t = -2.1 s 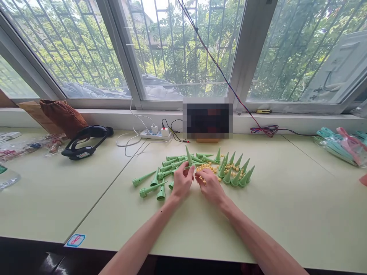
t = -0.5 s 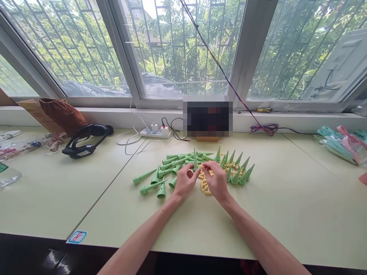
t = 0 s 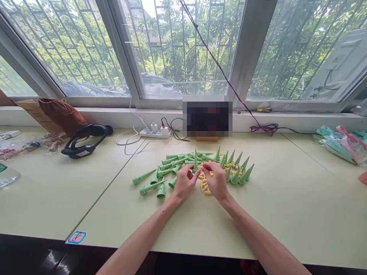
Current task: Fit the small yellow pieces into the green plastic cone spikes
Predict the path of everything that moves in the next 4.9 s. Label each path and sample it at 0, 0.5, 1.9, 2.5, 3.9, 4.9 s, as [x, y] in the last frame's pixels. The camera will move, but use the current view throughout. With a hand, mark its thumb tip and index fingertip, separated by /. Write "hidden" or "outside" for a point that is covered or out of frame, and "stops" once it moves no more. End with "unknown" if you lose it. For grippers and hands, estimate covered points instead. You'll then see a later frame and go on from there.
right hand: [204, 167]/[202, 168] [204, 167]/[202, 168] [204, 170]/[200, 172] [204, 172]/[202, 176] stops

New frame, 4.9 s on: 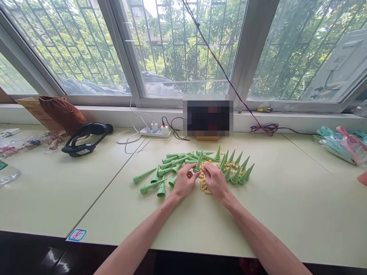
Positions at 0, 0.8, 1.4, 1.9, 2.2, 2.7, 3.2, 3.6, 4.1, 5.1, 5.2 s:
right hand: [205, 168]/[204, 176] [204, 168]/[206, 176] [204, 168]/[199, 167] [205, 170]/[200, 172] [205, 171]/[202, 173] [205, 171]/[202, 174] [204, 171]/[203, 175] [204, 169]/[204, 176] [205, 168]/[205, 176] [206, 165]/[206, 175] [205, 165]/[205, 172]

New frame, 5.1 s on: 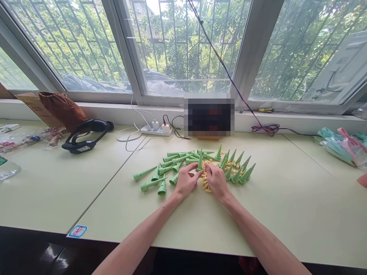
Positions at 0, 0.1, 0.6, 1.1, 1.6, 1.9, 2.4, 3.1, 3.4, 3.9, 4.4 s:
right hand: [207, 164]/[207, 174] [206, 164]/[205, 171] [205, 166]/[203, 170] [206, 167]/[207, 174] [206, 166]/[209, 175] [206, 165]/[208, 176] [204, 168]/[200, 166] [205, 170]/[205, 175] stops

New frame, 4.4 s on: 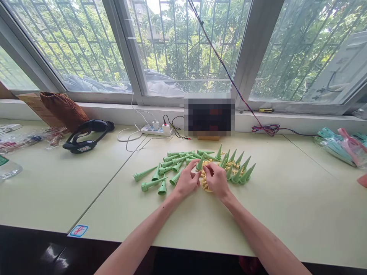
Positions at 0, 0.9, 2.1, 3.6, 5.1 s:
green plastic cone spike: [200, 163] [197, 168] [200, 173] stops
left hand: [203, 171]/[202, 162] [198, 163]/[198, 167] [203, 170]/[204, 160] stops

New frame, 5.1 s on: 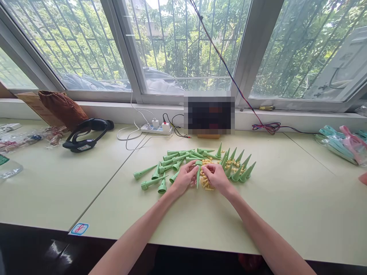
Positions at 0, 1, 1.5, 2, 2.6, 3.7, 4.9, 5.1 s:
green plastic cone spike: [198, 173] [197, 173] [197, 174] [191, 170] [192, 172] hidden [190, 174] [191, 172]
small yellow plastic piece: [201, 167] [200, 167] hidden hidden hidden hidden [205, 161] [205, 161]
left hand: [201, 166]/[200, 161] [201, 166]/[203, 163] [202, 166]/[204, 164] [198, 167]/[198, 162] [195, 170]/[194, 171] [200, 167]/[205, 165] [194, 165]/[196, 166] [195, 166]/[196, 165]
right hand: [201, 167]/[204, 174] [200, 166]/[203, 176] [198, 166]/[203, 177] [205, 162]/[208, 172] [205, 166]/[205, 173] [205, 167]/[203, 172] [207, 162]/[204, 164] [207, 162]/[204, 164]

